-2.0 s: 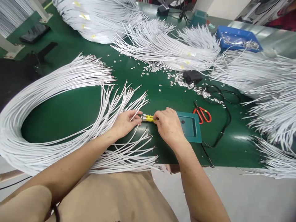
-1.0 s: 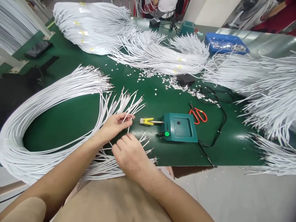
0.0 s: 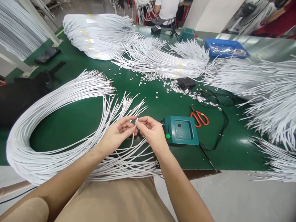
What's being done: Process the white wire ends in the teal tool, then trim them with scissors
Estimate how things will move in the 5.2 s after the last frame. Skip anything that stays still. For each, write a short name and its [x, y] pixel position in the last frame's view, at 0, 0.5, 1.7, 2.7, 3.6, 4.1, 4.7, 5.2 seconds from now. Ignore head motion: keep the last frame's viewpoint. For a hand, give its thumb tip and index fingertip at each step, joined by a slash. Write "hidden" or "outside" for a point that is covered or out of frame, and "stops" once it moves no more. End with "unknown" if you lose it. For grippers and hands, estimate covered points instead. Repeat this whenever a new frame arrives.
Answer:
looped bundle of white wires: [19, 139] [19, 139] [19, 139] [23, 135] [23, 130] [25, 129] [23, 137] [23, 137]
single white wire: [134, 136] [137, 138] [136, 139] [113, 152] [114, 148] [114, 148] hidden hidden
single white wire: hidden hidden hidden hidden hidden hidden [107, 101] [122, 136]
left hand: [138, 128]/[138, 118] [139, 125]/[141, 119] [141, 126]/[138, 121] [110, 132]/[103, 116] [102, 134]/[101, 125] [102, 130]/[100, 121] [116, 107]/[115, 109] [133, 123]/[133, 113]
right hand: [136, 122]/[137, 124] [146, 121]/[145, 123] [162, 119]/[164, 112] [120, 161]/[124, 166] [121, 156]/[119, 160] unknown

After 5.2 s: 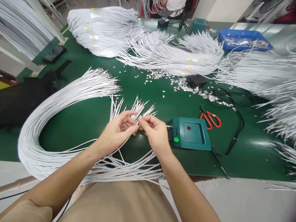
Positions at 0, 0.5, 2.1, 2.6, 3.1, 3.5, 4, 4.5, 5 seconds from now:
looped bundle of white wires: [29, 141] [29, 141] [29, 141] [61, 112] [83, 92] [23, 139] [27, 139] [29, 140] [33, 136]
single white wire: [127, 139] [137, 147] [134, 139] hidden hidden hidden hidden hidden hidden
single white wire: hidden hidden hidden hidden hidden hidden [124, 102] [127, 112] [130, 137]
left hand: [139, 126]/[138, 115] [146, 133]/[149, 122] [138, 133]/[137, 125] unknown
right hand: [140, 119]/[139, 123] [157, 124]/[157, 124] [117, 161]/[118, 165] unknown

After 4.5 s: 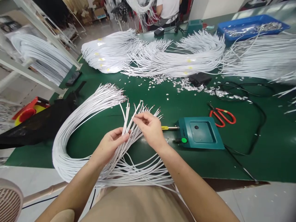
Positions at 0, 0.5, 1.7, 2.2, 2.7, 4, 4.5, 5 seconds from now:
single white wire: [133, 118] [137, 141] [151, 141] [149, 140] [138, 142] hidden hidden hidden
single white wire: hidden hidden hidden hidden hidden [134, 117] [137, 126] [142, 141]
left hand: [130, 133]/[131, 131] [143, 132]/[144, 120] [154, 133]/[154, 126] [149, 132]/[149, 124] [140, 140]/[140, 134] [139, 123]/[136, 117] [139, 120]/[134, 111] [146, 126]/[145, 116]
right hand: [135, 118]/[134, 119] [144, 128]/[142, 132] [168, 127]/[167, 128] [164, 130]/[162, 124] [128, 161]/[129, 163] [140, 133]/[139, 136] [141, 125]/[142, 131] [145, 120]/[144, 120]

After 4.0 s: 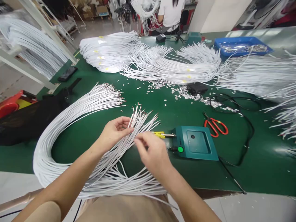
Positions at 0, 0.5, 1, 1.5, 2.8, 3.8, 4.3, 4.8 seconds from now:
looped bundle of white wires: [43, 151] [43, 151] [43, 151] [43, 151] [43, 151] [44, 151] [45, 152] [41, 157]
single white wire: [131, 122] [134, 132] [139, 149] [143, 152] [140, 148] [119, 166] hidden hidden
left hand: [135, 129]/[133, 123] [136, 127]/[132, 115] [143, 134]/[143, 122] [150, 141]/[149, 131] [146, 139]/[145, 126] [135, 133]/[130, 120] [131, 130]/[131, 122] [129, 130]/[132, 124]
right hand: [137, 140]/[135, 143] [138, 131]/[139, 138] [143, 127]/[141, 127] [163, 136]/[163, 138] [132, 167]/[130, 170] [127, 182]/[122, 185] [126, 173]/[127, 175] [133, 128]/[133, 126]

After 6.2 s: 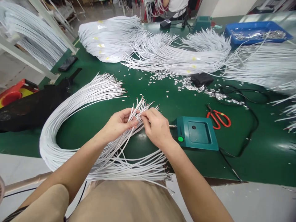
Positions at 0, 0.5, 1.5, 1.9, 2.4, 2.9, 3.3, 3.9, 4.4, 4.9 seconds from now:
looped bundle of white wires: [48, 141] [50, 139] [50, 137] [49, 139] [42, 145] [34, 152] [35, 150] [38, 147] [46, 135] [46, 135]
single white wire: [132, 132] [139, 137] [140, 139] [137, 137] [133, 144] hidden hidden hidden hidden hidden
single white wire: hidden hidden hidden hidden hidden hidden [144, 140] [141, 152] [146, 145] [142, 145]
left hand: [140, 121]/[141, 113] [149, 127]/[149, 120] [150, 129]/[151, 123] [146, 127]/[146, 118] [142, 134]/[143, 126] [136, 145]/[139, 134] [137, 149]/[139, 136] [144, 140]/[139, 136] [149, 134]/[150, 126] [149, 133]/[149, 125]
right hand: [144, 116]/[140, 118] [153, 122]/[151, 123] [169, 124]/[168, 115] [164, 127]/[163, 118] [122, 162]/[123, 163] [145, 147]/[143, 149] [156, 135]/[154, 132] [146, 133]/[145, 137] [150, 131]/[149, 132] [160, 128]/[160, 128]

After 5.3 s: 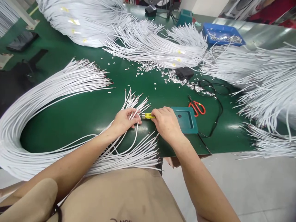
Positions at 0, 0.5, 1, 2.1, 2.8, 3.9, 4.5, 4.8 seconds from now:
single white wire: hidden hidden hidden [139, 112] [140, 132] [138, 131] [134, 133] [131, 134]
left hand: [144, 119]/[141, 113] [143, 120]/[143, 115] [140, 119]/[138, 113] [134, 119]/[134, 114] [139, 120]/[140, 106] [143, 121]/[142, 113] [141, 122]/[141, 115] [139, 121]/[139, 110]
right hand: [155, 117]/[153, 118] [154, 117]/[153, 116] [149, 121]/[149, 114] [144, 109]/[143, 100] [147, 120]/[143, 119] [157, 116]/[154, 117] [166, 111]/[170, 101] [149, 120]/[150, 114]

